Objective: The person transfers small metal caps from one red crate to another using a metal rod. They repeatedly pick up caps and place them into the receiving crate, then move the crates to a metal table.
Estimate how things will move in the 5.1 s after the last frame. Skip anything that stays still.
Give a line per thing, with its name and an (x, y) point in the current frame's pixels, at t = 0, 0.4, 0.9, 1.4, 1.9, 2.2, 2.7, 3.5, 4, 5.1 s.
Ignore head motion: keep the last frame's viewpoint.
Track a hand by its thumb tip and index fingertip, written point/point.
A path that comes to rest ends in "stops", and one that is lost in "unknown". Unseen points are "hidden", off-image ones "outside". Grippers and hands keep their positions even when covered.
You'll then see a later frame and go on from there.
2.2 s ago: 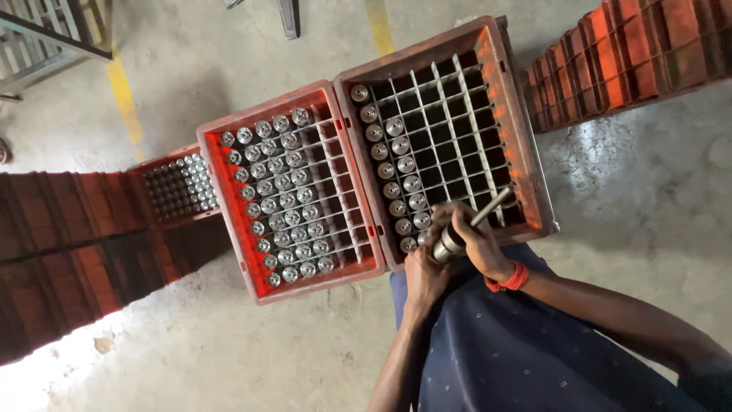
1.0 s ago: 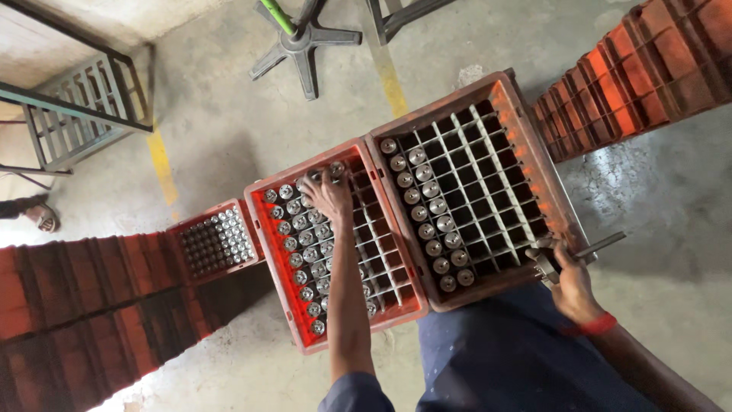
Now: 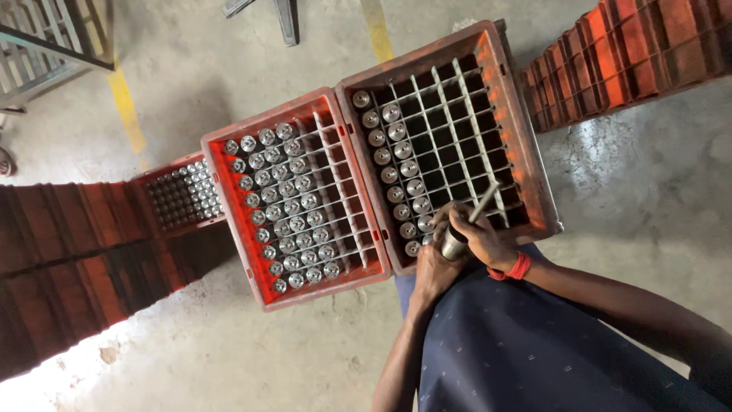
metal rod tool with round pinned head: (460, 229) (527, 187) (517, 225) (491, 244) (477, 250) (454, 234) (491, 220) (487, 233) (460, 240) (506, 220)
shiny cylindrical metal cap: (452, 246) (402, 154) (383, 91) stops
shiny cylindrical metal cap: (331, 269) (331, 269) (331, 269) (336, 267) (338, 283) (440, 251) (461, 245) (446, 236) stops
shiny cylindrical metal cap: (326, 252) (326, 252) (326, 252) (326, 252) (326, 252) (326, 252) (326, 252) (329, 251) (349, 243) (442, 216)
left hand: (468, 251)/(455, 240) (417, 162)/(404, 140) (401, 201)/(394, 194) (348, 274)/(340, 262) (360, 273)/(350, 257) (453, 257)/(438, 241) (473, 252)/(460, 239) (341, 250)/(322, 241) (370, 232)/(370, 239) (426, 252)/(428, 238)
right hand: (452, 209)/(440, 222) (546, 165)/(526, 167) (536, 201)/(518, 203) (499, 218)/(486, 223) (485, 225)/(471, 230) (459, 206)/(443, 218) (502, 190)/(482, 200) (498, 205)/(482, 212) (465, 213)/(453, 219) (522, 195)/(510, 199)

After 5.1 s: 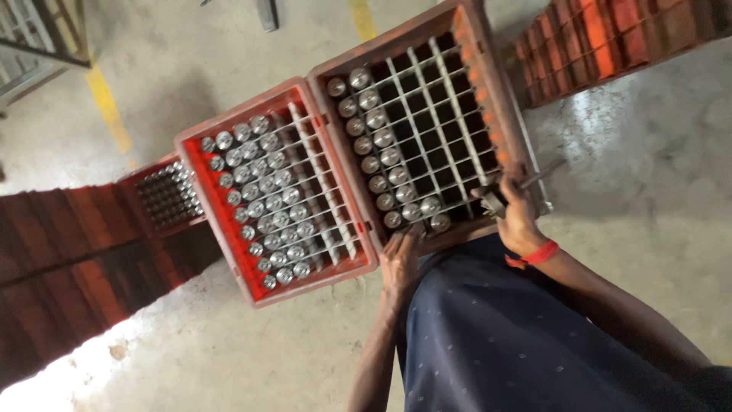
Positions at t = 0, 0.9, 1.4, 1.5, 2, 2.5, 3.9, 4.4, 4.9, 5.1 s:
metal rod tool with round pinned head: (494, 203) (445, 220) (467, 213) (474, 202) (494, 205) (471, 212) (509, 196) (485, 210) (459, 221) (444, 216)
shiny cylindrical metal cap: (305, 229) (363, 230) (457, 230) (456, 227) (424, 184) stops
shiny cylindrical metal cap: (297, 213) (297, 213) (297, 213) (297, 213) (297, 213) (298, 214) (418, 164) stops
shiny cylindrical metal cap: (291, 196) (291, 196) (291, 196) (291, 196) (291, 196) (291, 196) (291, 196) (292, 192) (323, 231) (401, 228)
left hand: (415, 240)/(417, 226) (385, 225)/(378, 226) (472, 240)/(456, 228) (470, 236)/(453, 217) (405, 216)/(406, 198) (313, 214)/(294, 208) (412, 186)/(415, 160) (308, 193)/(285, 186) (306, 235)/(313, 219) (419, 224)/(402, 211)
right hand: (509, 176)/(498, 181) (451, 190)/(436, 197) (464, 189)/(450, 205) (482, 170)/(466, 183) (505, 176)/(496, 177) (481, 185)/(466, 195) (524, 167)/(504, 175) (498, 184)/(481, 190) (466, 195)/(451, 205) (447, 184)/(435, 195)

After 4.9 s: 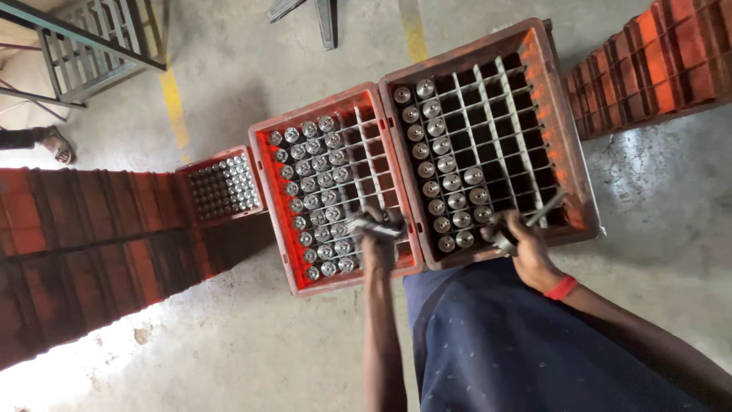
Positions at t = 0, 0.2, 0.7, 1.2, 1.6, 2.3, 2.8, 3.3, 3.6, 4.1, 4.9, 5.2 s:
metal rod tool with round pinned head: (506, 239) (491, 232) (513, 223) (537, 217) (531, 229) (486, 224) (510, 210) (544, 217) (549, 234) (515, 235) (536, 195) (547, 205)
shiny cylindrical metal cap: (377, 228) (449, 237) (503, 237) (462, 157) stops
shiny cylindrical metal cap: (341, 174) (341, 174) (341, 174) (341, 174) (340, 174) (451, 236) (494, 231) (460, 138) stops
shiny cylindrical metal cap: (337, 157) (337, 157) (337, 157) (337, 157) (337, 157) (337, 157) (337, 157) (337, 157) (335, 158) (360, 200) (481, 202) (450, 120)
left hand: (356, 233)/(362, 220) (464, 237)/(447, 224) (511, 253)/(494, 231) (450, 179)/(455, 164) (350, 175)/(327, 166) (461, 241)/(456, 233) (498, 243)/(482, 222) (431, 162)/(429, 150) (344, 161)/(324, 153) (368, 190)/(360, 185) (493, 213)/(467, 191) (446, 129)/(452, 108)
right hand: (515, 214)/(498, 223) (498, 201)/(485, 210) (519, 193)/(506, 200) (555, 191)/(545, 192) (549, 204)/(531, 209) (493, 198)/(477, 207) (523, 181)/(509, 190) (566, 193)/(549, 194) (567, 208)/(551, 212) (526, 209)/(510, 217) (556, 167)/(538, 171) (568, 178)/(546, 184)

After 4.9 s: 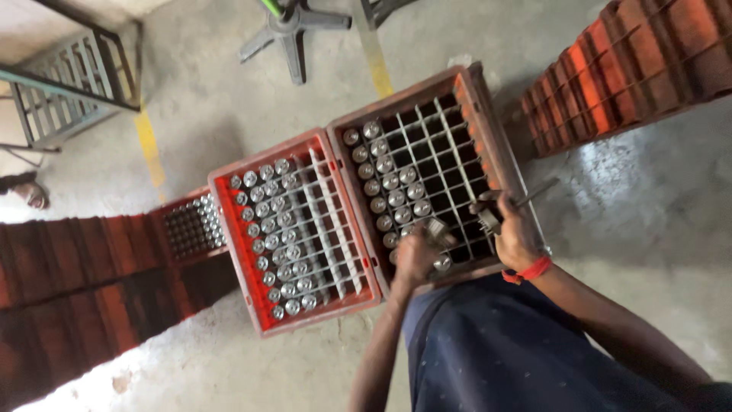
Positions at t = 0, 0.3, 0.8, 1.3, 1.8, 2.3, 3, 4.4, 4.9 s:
metal rod tool with round pinned head: (489, 220) (500, 228) (497, 254) (469, 257) (451, 261) (506, 222) (503, 261) (517, 212) (500, 247)
shiny cylindrical metal cap: (436, 231) (399, 158) stops
shiny cylindrical metal cap: (289, 181) (289, 181) (292, 181) (335, 229) (445, 273) (396, 146) (395, 140) stops
shiny cylindrical metal cap: (282, 166) (282, 166) (282, 166) (282, 166) (282, 166) (282, 166) (286, 166) (391, 146) (390, 122)
left hand: (451, 240)/(426, 219) (400, 164)/(403, 144) (308, 177)/(284, 171) (360, 224)/(358, 222) (461, 279)/(450, 256) (400, 160)/(388, 135) (301, 160)/(283, 156) (402, 161)/(385, 140) (384, 217)/(379, 210)
right hand: (504, 193)/(489, 198) (517, 202)/(498, 208) (511, 229)/(496, 233) (477, 232)/(461, 240) (447, 241)/(435, 251) (527, 197)/(505, 204) (521, 237)/(511, 235) (539, 186)/(516, 191) (518, 223)/(509, 217)

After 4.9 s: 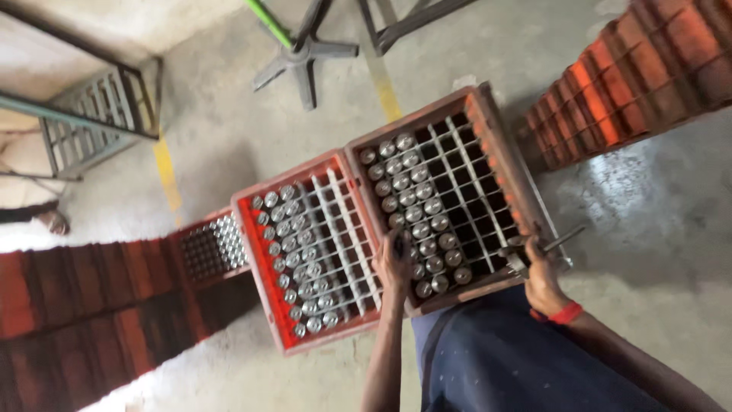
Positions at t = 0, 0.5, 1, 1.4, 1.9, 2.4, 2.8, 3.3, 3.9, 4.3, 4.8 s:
metal rod tool with round pinned head: (517, 261) (497, 267) (467, 277) (480, 271) (516, 244) (498, 264) (475, 275) (483, 275) (515, 253) (504, 265) (482, 271)
shiny cylindrical metal cap: (329, 318) (334, 316) (386, 290) (475, 285) (477, 271) stops
shiny cylindrical metal cap: (325, 302) (325, 302) (325, 302) (325, 302) (325, 302) (327, 307) (334, 318) (475, 288) (468, 255) stops
shiny cylindrical metal cap: (319, 286) (319, 286) (319, 286) (319, 286) (319, 286) (319, 286) (319, 286) (319, 286) (319, 286) (323, 288) (321, 308)
left hand: (401, 234)/(395, 228) (349, 312)/(328, 310) (401, 290)/(388, 278) (486, 288)/(470, 269) (470, 296)/(477, 276) (339, 300)/(320, 299) (341, 312)/(325, 296) (490, 294)/(476, 286) (454, 286)/(461, 267) (333, 290)/(314, 283) (343, 299)/(320, 286)
right hand: (534, 236)/(524, 231) (506, 239)/(492, 248) (472, 246)/(459, 255) (472, 252)/(461, 266) (528, 217)/(512, 226) (504, 234)/(491, 245) (482, 247)/(467, 256) (480, 251)/(468, 264) (525, 226)/(515, 229) (513, 239)/(497, 248) (490, 243)/(478, 244)

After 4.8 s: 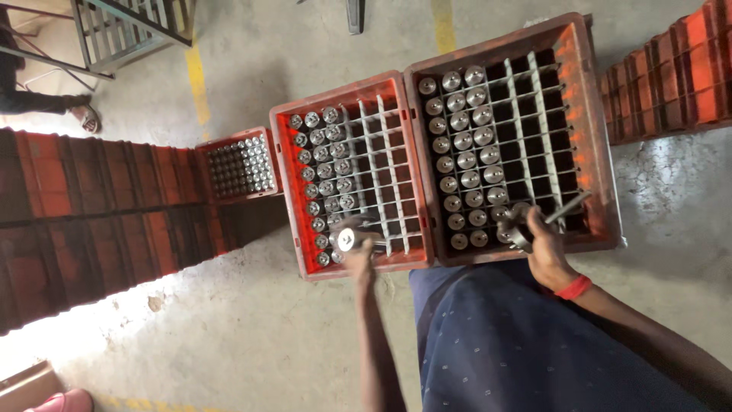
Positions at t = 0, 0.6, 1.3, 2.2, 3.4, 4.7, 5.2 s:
metal rod tool with round pinned head: (519, 236) (540, 236) (588, 222) (548, 244) (567, 208) (528, 210) (559, 198)
shiny cylindrical metal cap: (351, 240) (527, 247) (522, 194) (522, 194) (522, 194) hidden hidden
shiny cylindrical metal cap: (347, 201) (347, 201) (347, 201) (344, 241) (518, 173) stops
shiny cylindrical metal cap: (344, 184) (344, 184) (344, 184) (344, 184) (344, 184) (509, 228) (518, 218)
left hand: (371, 237)/(349, 221) (535, 255)/(519, 243) (501, 237)/(508, 213) (366, 236)/(349, 230) (497, 212)/(518, 180) (520, 237)/(508, 224) (533, 232)/(515, 209)
right hand: (536, 208)/(521, 207) (545, 211)/(523, 224) (616, 195)/(587, 201) (565, 215)/(549, 220) (593, 181)/(568, 187) (544, 180)/(521, 192) (579, 166)/(555, 177)

